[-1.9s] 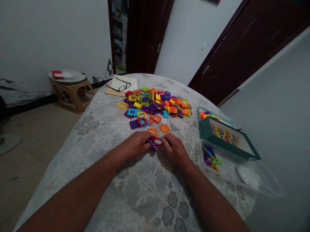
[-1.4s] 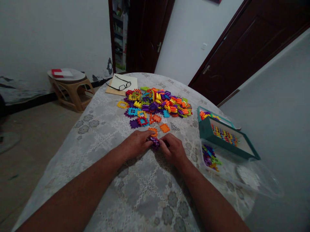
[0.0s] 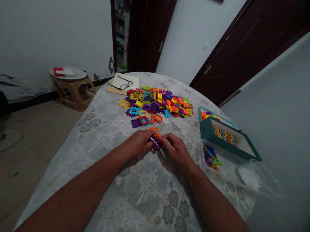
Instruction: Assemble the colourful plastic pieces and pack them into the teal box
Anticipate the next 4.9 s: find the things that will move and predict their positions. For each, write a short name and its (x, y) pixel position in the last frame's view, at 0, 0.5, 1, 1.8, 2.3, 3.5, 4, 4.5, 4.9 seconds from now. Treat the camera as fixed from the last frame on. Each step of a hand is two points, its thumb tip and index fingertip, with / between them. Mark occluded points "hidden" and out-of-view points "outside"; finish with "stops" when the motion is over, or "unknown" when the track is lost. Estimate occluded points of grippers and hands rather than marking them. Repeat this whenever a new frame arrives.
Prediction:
stack of purple plastic pieces: (155, 142) (156, 142) (158, 141) (245, 142) (240, 144) hidden (239, 142) stops
left hand: (153, 143)/(156, 142) (152, 143)/(156, 141) (158, 146)/(159, 141) (158, 143)/(157, 140) (158, 145)/(157, 141) (156, 145)/(155, 141) (156, 146)/(155, 142) (158, 145)/(157, 142) (146, 128)/(148, 125)
right hand: (163, 140)/(161, 142) (155, 147)/(155, 139) (162, 148)/(161, 145) (244, 143)/(246, 146) (235, 139)/(238, 140) unknown

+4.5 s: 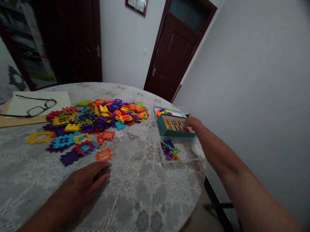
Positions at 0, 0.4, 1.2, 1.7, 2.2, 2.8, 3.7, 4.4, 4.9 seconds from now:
orange plastic window tile: (104, 155) (104, 155) (106, 155) (96, 163) (93, 164) (86, 159) (90, 163) (93, 169) (96, 170)
purple square plastic tile: (70, 158) (73, 159) (80, 161) (89, 168) (87, 168) (79, 162) hidden hidden hidden
red plastic ring piece: (85, 148) (85, 148) (85, 148) hidden hidden (105, 150) (92, 159) (96, 163) (99, 166)
light blue plastic tile: (89, 148) (89, 148) (89, 148) hidden hidden (103, 153) hidden (104, 149) (97, 158)
left hand: (110, 174)/(111, 168) (87, 161)/(90, 155) (83, 166)/(83, 156) (93, 173)/(100, 148) (87, 168)/(96, 151) (79, 165)/(86, 151) (88, 162)/(92, 148) (85, 168)/(96, 148) (88, 167)/(99, 149)
right hand: (183, 122)/(185, 122) (141, 139)/(139, 135) (105, 161)/(103, 149) (99, 170)/(92, 158) (100, 167)/(94, 156) (108, 157)/(105, 156) (97, 168)/(92, 162) (109, 154)/(106, 155) (102, 159)/(100, 161)

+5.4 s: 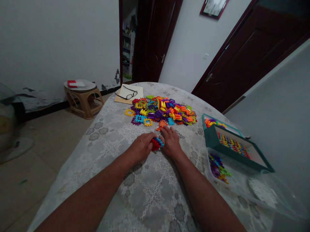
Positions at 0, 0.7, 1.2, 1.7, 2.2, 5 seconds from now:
light blue plastic tile: (159, 141) (156, 138) (154, 139) (152, 139) (155, 139) hidden
orange plastic frame piece: (163, 124) (163, 131) (156, 137) (154, 137) (157, 138) hidden
left hand: (150, 144)/(157, 139) (147, 143)/(153, 140) (148, 144)/(154, 138) (148, 143)/(155, 135) (155, 146)/(156, 142) (136, 123)/(133, 115)
right hand: (162, 136)/(161, 129) (166, 137)/(165, 134) (160, 141)/(156, 137) (156, 143)/(154, 136) (156, 147)/(155, 140) unknown

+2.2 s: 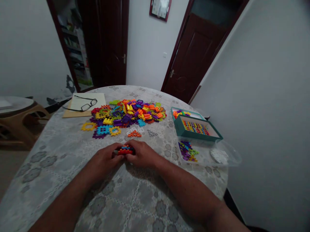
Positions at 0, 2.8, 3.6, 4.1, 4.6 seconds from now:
light blue plastic window tile: (103, 130) (103, 130) (123, 140) (136, 146) (135, 147)
purple square plastic tile: hidden hidden hidden (138, 135) (146, 137)
left hand: (125, 157)/(127, 152) (97, 139)/(92, 130) (117, 130)/(110, 124) (135, 136)/(133, 130) (133, 136)/(134, 135)

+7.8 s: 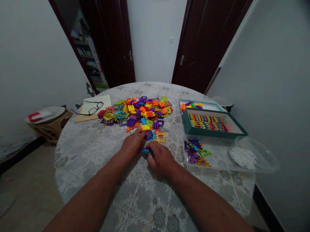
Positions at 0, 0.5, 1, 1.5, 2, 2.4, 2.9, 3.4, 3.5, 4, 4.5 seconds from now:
light blue plastic window tile: (146, 151) (147, 145) (148, 147) (148, 147) (148, 148) (148, 146) (148, 145) (149, 146) (148, 146) (147, 147) (198, 116)
yellow plastic frame piece: (161, 137) (161, 137) (161, 137) (161, 137) (159, 138) (158, 139) (154, 141) (152, 141) (151, 141) hidden hidden
purple square plastic tile: (149, 135) (146, 140) (149, 144) (148, 144) (151, 144) (150, 143) (150, 143) (150, 143) (150, 143) (148, 144) hidden
left hand: (144, 141)/(148, 138) (146, 140)/(148, 145) (146, 150)/(151, 147) (146, 150)/(152, 147) (146, 150)/(150, 148) (148, 149)/(151, 147) (147, 147)/(153, 139) (147, 148)/(154, 138) (148, 148)/(154, 138) (147, 149)/(155, 137) (149, 147)/(154, 141)
right hand: (150, 155)/(146, 151) (151, 150)/(146, 143) (152, 151)/(148, 142) (152, 150)/(149, 145) (161, 140)/(159, 132) (161, 142)/(156, 140) (158, 147)/(151, 144) (156, 145)/(149, 138) (156, 146)/(148, 140) (151, 150)/(148, 144) (202, 121)/(197, 115)

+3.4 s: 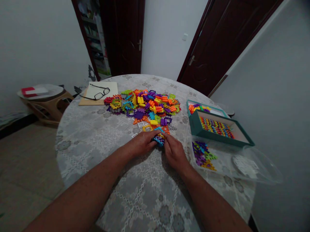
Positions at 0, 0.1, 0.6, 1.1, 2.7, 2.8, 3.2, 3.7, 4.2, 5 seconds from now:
light blue plastic window tile: (159, 141) (159, 142) (157, 142) (212, 119) hidden hidden hidden hidden hidden hidden
light blue plastic ring piece: (159, 130) (159, 130) (159, 130) (159, 130) (159, 130) (159, 130) (159, 130) (159, 130) (159, 136) (156, 147)
purple ridged plastic block: (164, 122) (164, 122) (164, 122) (164, 122) (164, 122) (164, 122) (164, 122) (164, 122) (167, 124) (173, 127)
left hand: (156, 143)/(164, 134) (156, 143)/(164, 134) (156, 144)/(165, 134) (158, 143)/(163, 137) (139, 122)/(141, 120) (139, 122)/(142, 120) (142, 125)/(145, 123) (146, 129)/(149, 125) (148, 133)/(152, 127) (149, 132)/(150, 132)
right hand: (166, 142)/(159, 134) (166, 143)/(158, 135) (159, 146)/(157, 140) (216, 125)/(211, 118) unknown

